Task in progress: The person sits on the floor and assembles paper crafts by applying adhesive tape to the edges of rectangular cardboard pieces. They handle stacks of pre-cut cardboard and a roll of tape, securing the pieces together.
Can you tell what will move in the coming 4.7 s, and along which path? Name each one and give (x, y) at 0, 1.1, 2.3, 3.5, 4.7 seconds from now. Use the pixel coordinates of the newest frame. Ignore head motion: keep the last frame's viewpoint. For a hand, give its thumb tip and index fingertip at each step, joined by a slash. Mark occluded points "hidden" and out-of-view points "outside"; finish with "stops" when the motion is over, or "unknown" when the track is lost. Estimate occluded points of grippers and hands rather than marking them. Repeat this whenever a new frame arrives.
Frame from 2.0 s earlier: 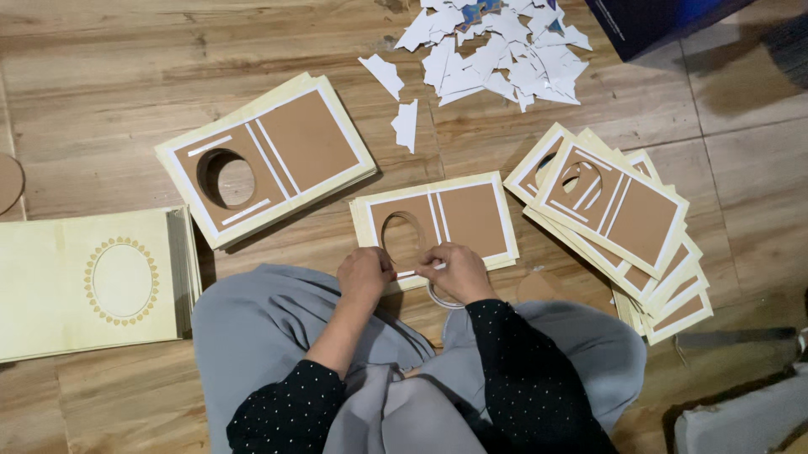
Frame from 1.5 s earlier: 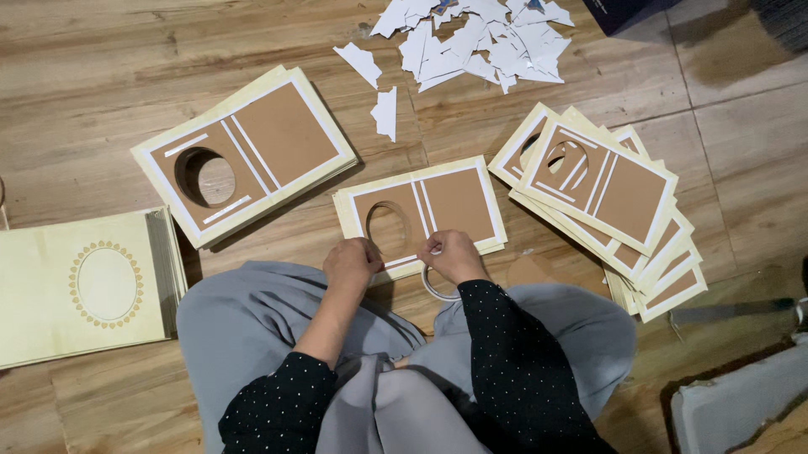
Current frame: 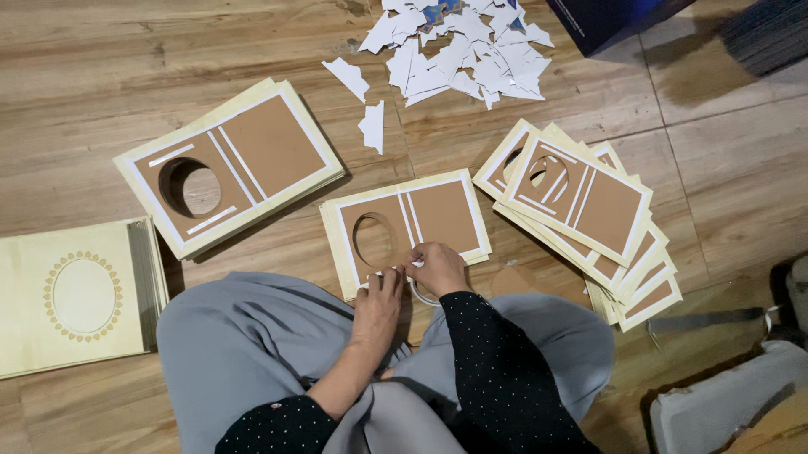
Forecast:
white tape roll: (429, 285) (516, 271) (468, 277) (379, 259) (404, 254)
brown and cream card with oval hole: (409, 231) (409, 231) (404, 253) stops
left hand: (388, 290)/(398, 269) (386, 291)/(388, 279) (351, 269)/(308, 225) (330, 270)/(341, 240) (334, 269)/(343, 241)
right hand: (407, 265)/(411, 262) (533, 210)/(526, 196) (456, 238)/(474, 233) (357, 233)/(359, 229) (385, 231)/(386, 228)

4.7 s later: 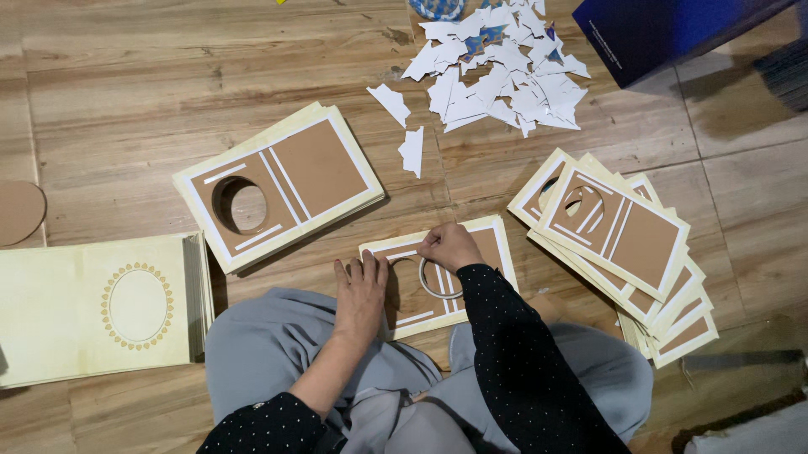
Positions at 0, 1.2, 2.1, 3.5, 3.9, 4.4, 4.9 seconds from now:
white tape roll: (441, 276) (444, 276) (528, 343) (529, 318) (501, 361) (524, 309) (598, 280)
brown and cream card with oval hole: (439, 276) (439, 276) (448, 279) (443, 256) (408, 231) (534, 206) (607, 231)
left hand: (373, 289)/(382, 261) (401, 278)/(414, 255) (383, 312)/(376, 265) (365, 269)/(366, 255) (347, 260)/(346, 247) (376, 268)/(372, 251) (378, 277)/(367, 262)
right hand: (422, 252)/(423, 249) (425, 252)/(426, 250) (513, 282)/(529, 311) (534, 268)/(530, 265) (473, 303)/(468, 303) (543, 259)/(543, 272) (614, 267)/(611, 267)

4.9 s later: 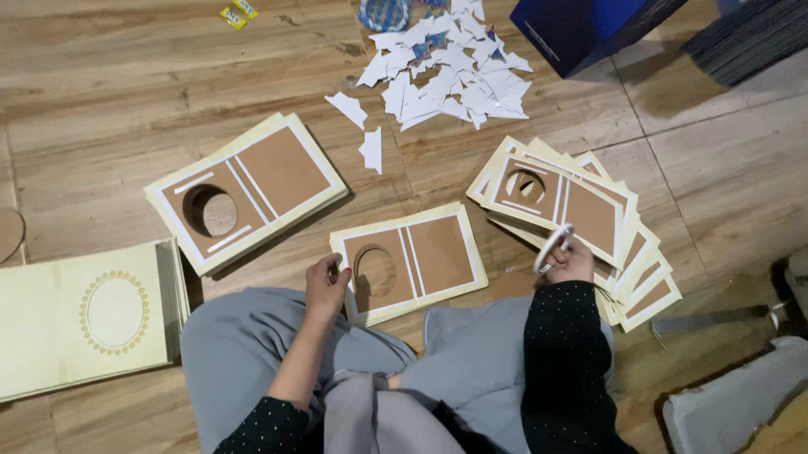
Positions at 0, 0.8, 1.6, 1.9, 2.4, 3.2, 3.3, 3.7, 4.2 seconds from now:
white tape roll: (553, 250) (558, 266) (577, 282) (619, 289) (452, 309) (399, 307) (400, 309) (418, 319) (413, 322)
left hand: (349, 269)/(338, 256) (353, 274)/(349, 260) (563, 216)/(567, 205) (558, 230)/(564, 217) (376, 308)/(369, 273) (378, 288)/(374, 302) (382, 298)/(380, 298) (362, 291)/(358, 293) (367, 304)/(369, 299)
right hand: (566, 236)/(562, 236) (577, 233)/(565, 245) (578, 242)/(584, 249) (633, 244)/(622, 247) (438, 262)/(433, 277) (391, 286)/(389, 290) (390, 294)/(387, 293) (402, 298)/(402, 296) (393, 298)/(395, 295)

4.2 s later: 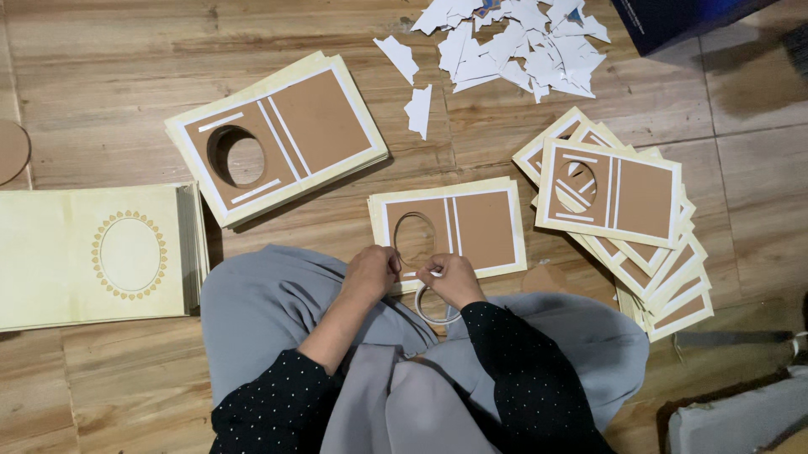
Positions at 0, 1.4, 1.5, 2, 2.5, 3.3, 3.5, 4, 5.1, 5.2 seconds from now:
white tape roll: (438, 303) (461, 295) (460, 295) (458, 296) (479, 276) (430, 236) (428, 233) (426, 230) (447, 232) (446, 232)
left hand: (392, 278)/(395, 273) (397, 270)/(394, 265) (398, 270)/(393, 262) (425, 284)/(427, 272) (407, 289)/(427, 262) (377, 231)/(388, 215) (377, 230)/(387, 215) (381, 226)/(389, 206) stops
right hand: (420, 275)/(422, 272) (443, 271)/(445, 267) (443, 271)/(445, 267) (443, 269)/(445, 267) (476, 222)/(482, 220) (408, 209)/(410, 212) (404, 209)/(406, 211) (405, 205)/(411, 207) (430, 206)/(434, 202) (431, 206)/(434, 204)

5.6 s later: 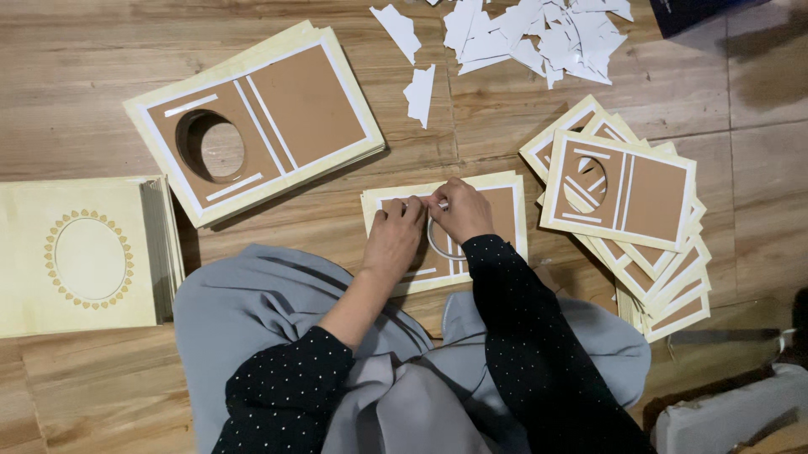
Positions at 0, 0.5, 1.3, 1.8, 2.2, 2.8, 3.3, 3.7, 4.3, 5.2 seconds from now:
white tape roll: (449, 236) (491, 208) (511, 301) (545, 279) (681, 295) (446, 292) (438, 294) (423, 298) (423, 296) (461, 289)
brown and cream card with oval hole: (447, 232) (447, 232) (449, 232) (480, 215) (628, 192) (608, 204) stops
left hand: (408, 222)/(420, 204) (404, 227)/(411, 210) (399, 262)/(371, 239) (404, 238)/(407, 204) (443, 244)/(444, 219) (412, 266)/(413, 252) (398, 271)/(399, 256) (381, 290)/(395, 276) (384, 289)/(403, 267) (387, 287)/(403, 266)
right hand: (434, 206)/(435, 204) (439, 194)/(438, 197) (511, 249)/(524, 260) (557, 229)/(553, 228) (722, 249)/(731, 267) (439, 277)/(436, 264) (426, 275)/(428, 264) (413, 266)/(414, 260) (414, 265)/(415, 260) (446, 257)/(447, 253)

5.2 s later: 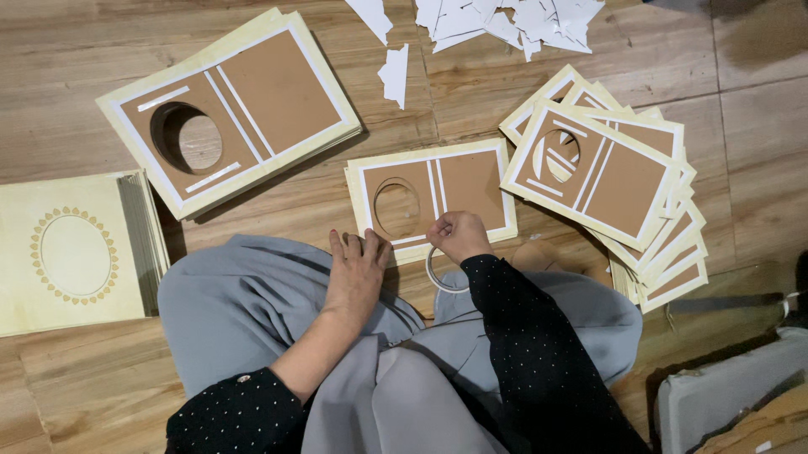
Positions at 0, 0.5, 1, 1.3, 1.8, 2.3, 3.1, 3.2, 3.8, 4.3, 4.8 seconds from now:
white tape roll: (448, 269) (449, 269) (450, 268) (482, 247) (474, 265) (415, 241) (404, 234) (405, 235) (433, 217) stops
left hand: (370, 268)/(386, 247) (369, 271)/(385, 247) (406, 264)/(415, 238) (402, 264)/(410, 243) (401, 289)/(418, 268) (349, 238)/(364, 218) (348, 239)/(366, 216) (349, 238)/(367, 214) (355, 235)/(366, 211) stops
right hand: (432, 238)/(433, 234) (433, 238)/(434, 236) (430, 238)/(433, 234) (431, 235)/(428, 238) (461, 203)/(471, 201) (393, 212)/(398, 209) (382, 203)/(384, 201) (382, 202)/(384, 201) (407, 198)/(411, 194) stops

